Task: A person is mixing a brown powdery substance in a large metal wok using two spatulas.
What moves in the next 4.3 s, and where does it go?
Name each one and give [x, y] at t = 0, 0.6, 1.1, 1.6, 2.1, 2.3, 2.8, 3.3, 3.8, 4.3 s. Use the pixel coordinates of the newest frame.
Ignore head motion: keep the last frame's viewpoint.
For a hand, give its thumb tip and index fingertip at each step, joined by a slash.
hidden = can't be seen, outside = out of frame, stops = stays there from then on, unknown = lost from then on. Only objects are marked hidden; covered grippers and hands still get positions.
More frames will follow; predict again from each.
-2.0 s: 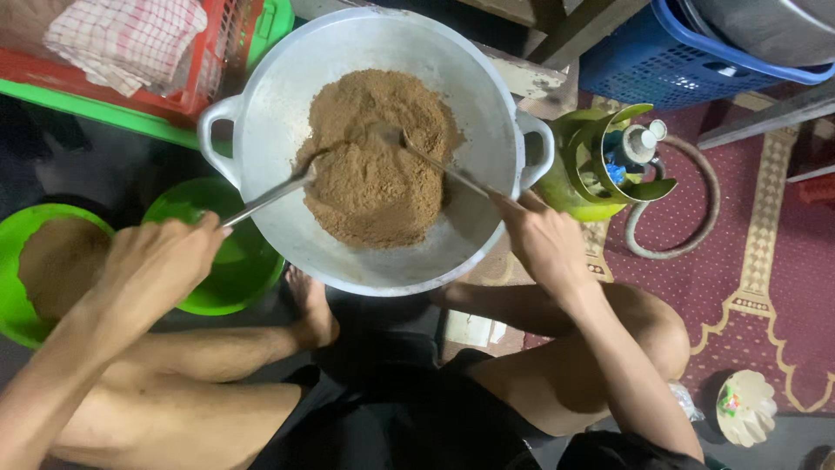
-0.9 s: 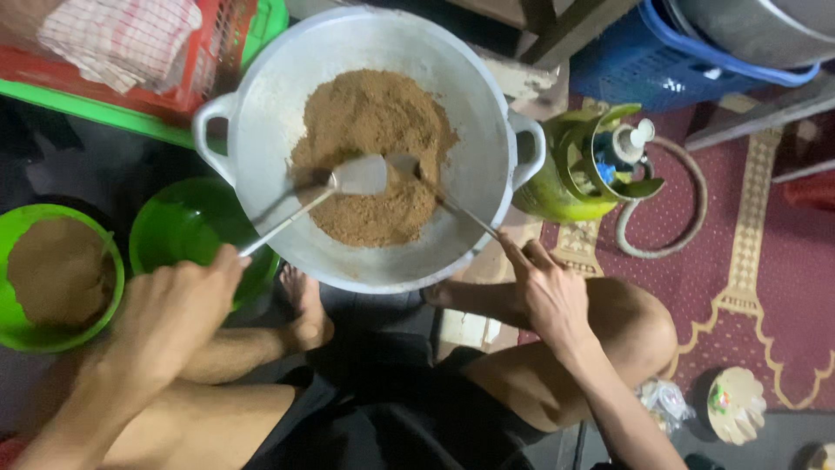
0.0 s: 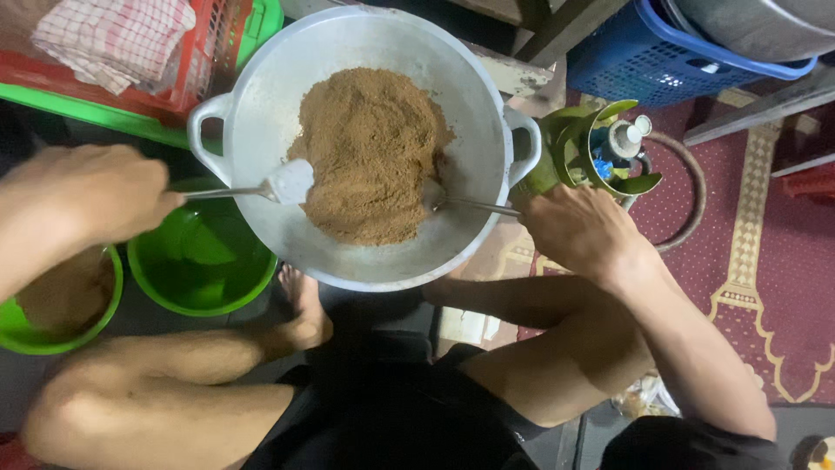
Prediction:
perforated metal spatula: [250, 191] [291, 185] [277, 132] [312, 140] [254, 197] [247, 209] [296, 201] [287, 146] [281, 121] [274, 136]
solid metal spatula: [470, 204] [460, 182] [465, 130] [466, 157] [461, 157] [470, 188] [444, 189] [469, 128] [478, 210] [411, 211]
left hand: [181, 197]/[144, 196] [242, 207]/[226, 235] [203, 207]/[175, 213] [248, 178]/[237, 185] [184, 235]/[153, 250] [192, 233]/[156, 242] [254, 212]/[218, 238] [224, 210]/[195, 212] [230, 234]/[231, 242] [255, 268]/[270, 264]
right hand: [544, 209]/[552, 237] [522, 219]/[494, 185] [545, 198]/[519, 167] [558, 206]/[528, 176] [549, 202]/[531, 181] [555, 219]/[547, 224] [488, 209]/[471, 199] [548, 188]/[536, 161] [538, 212]/[517, 208] [446, 237]/[437, 233]

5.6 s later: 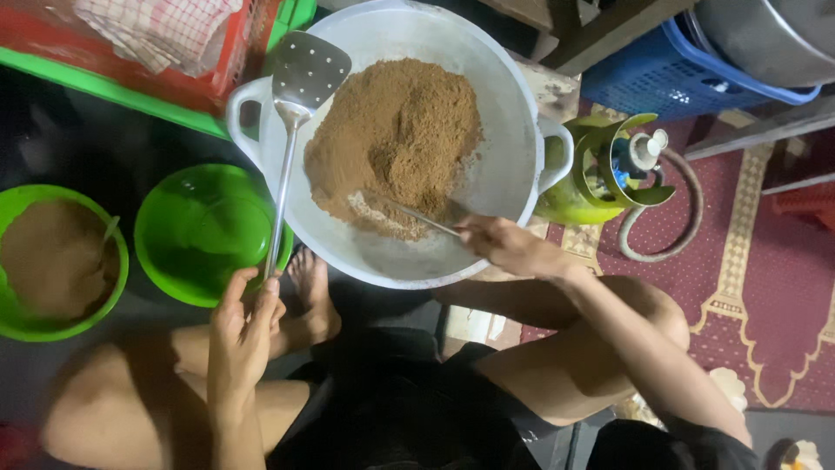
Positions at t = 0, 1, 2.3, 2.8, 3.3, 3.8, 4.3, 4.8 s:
perforated metal spatula: [290, 141] [300, 139] [308, 92] [308, 182] [335, 191] [317, 140] [334, 92] [290, 164]
solid metal spatula: [417, 215] [482, 207] [495, 147] [520, 143] [489, 185] [503, 90] [495, 149] [508, 175]
left hand: [274, 283]/[279, 280] [288, 288]/[283, 284] [231, 154]/[228, 136] [248, 197]/[252, 202] [282, 199]/[283, 213] [247, 208]/[225, 205] [257, 141]/[262, 131] [232, 171]/[229, 177]
right hand: [464, 240]/[454, 245] [538, 209]/[536, 210] [554, 185]/[535, 162] [579, 179]/[564, 153] [535, 211]/[520, 199] [588, 149]/[563, 123] [583, 184]/[559, 161] [565, 199]/[547, 185]

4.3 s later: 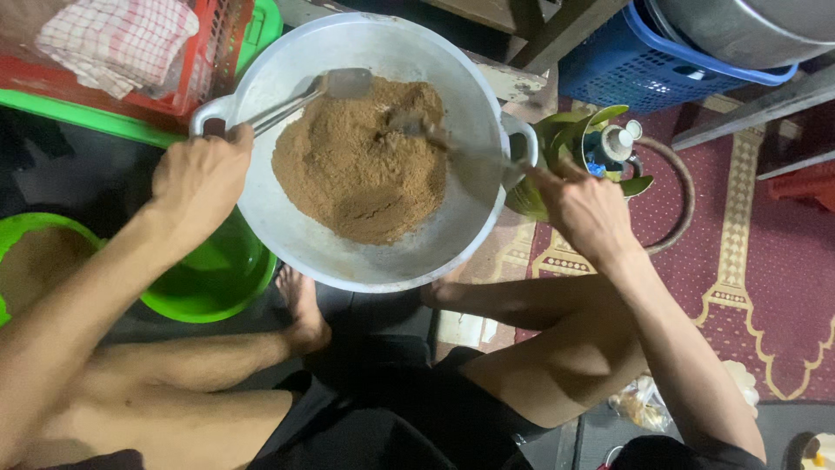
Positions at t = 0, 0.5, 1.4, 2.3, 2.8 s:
perforated metal spatula: [300, 103] [260, 174] [279, 139] [275, 142] [284, 191]
solid metal spatula: [459, 148] [476, 173] [459, 117] [472, 149] [461, 199]
left hand: [226, 154]/[233, 144] [201, 184]/[200, 189] [216, 202]/[193, 192] [185, 154]/[193, 163] [246, 195]/[228, 203]
right hand: [547, 177]/[523, 156] [533, 193]/[515, 180] [535, 171]/[525, 143] [518, 187]/[511, 159] [501, 217]/[483, 204]

